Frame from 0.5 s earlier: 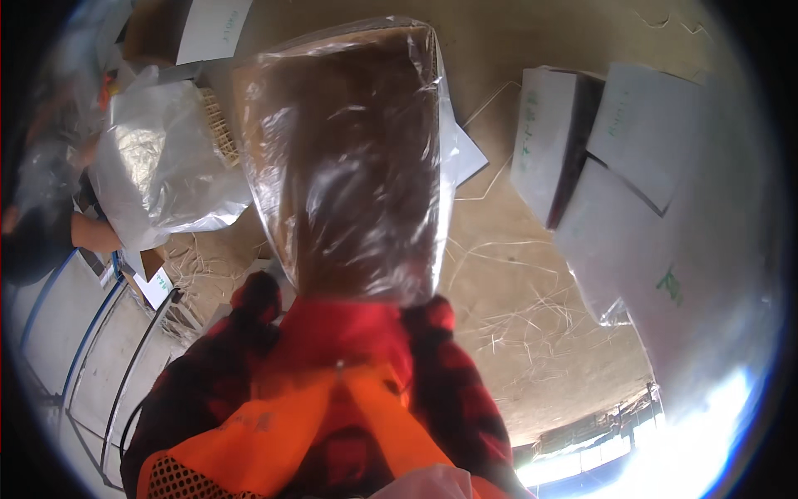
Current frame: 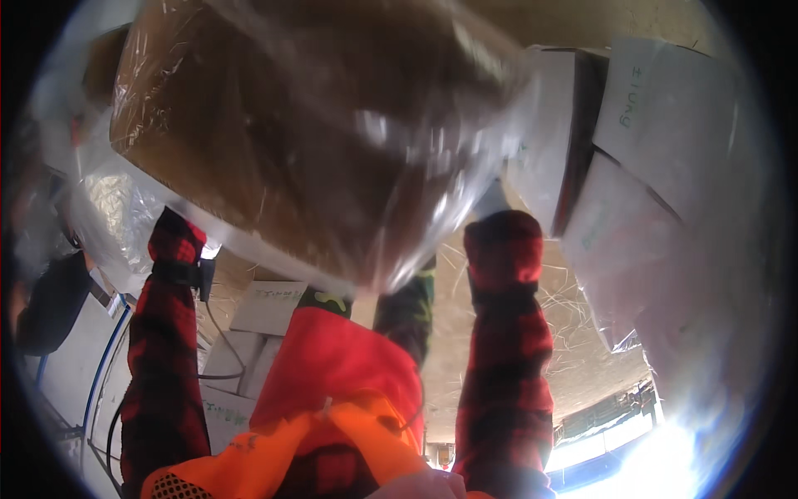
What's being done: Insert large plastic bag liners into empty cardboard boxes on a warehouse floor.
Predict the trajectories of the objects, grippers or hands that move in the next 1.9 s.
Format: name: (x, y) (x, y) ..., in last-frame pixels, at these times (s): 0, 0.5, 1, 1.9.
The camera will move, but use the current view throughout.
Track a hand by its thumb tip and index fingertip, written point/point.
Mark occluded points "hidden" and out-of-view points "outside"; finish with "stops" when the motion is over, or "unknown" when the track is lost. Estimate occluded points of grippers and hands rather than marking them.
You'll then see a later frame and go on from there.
white cardboard box with clear plastic liner: (322, 135) (191, 12) outside hidden
left hand: (212, 173)/(219, 165) (205, 228)/(188, 206) (212, 281)/(201, 266) unknown
right hand: (444, 154)/(458, 124) (429, 237)/(436, 215) (292, 59)/(311, 54) (149, 225)/(172, 196)

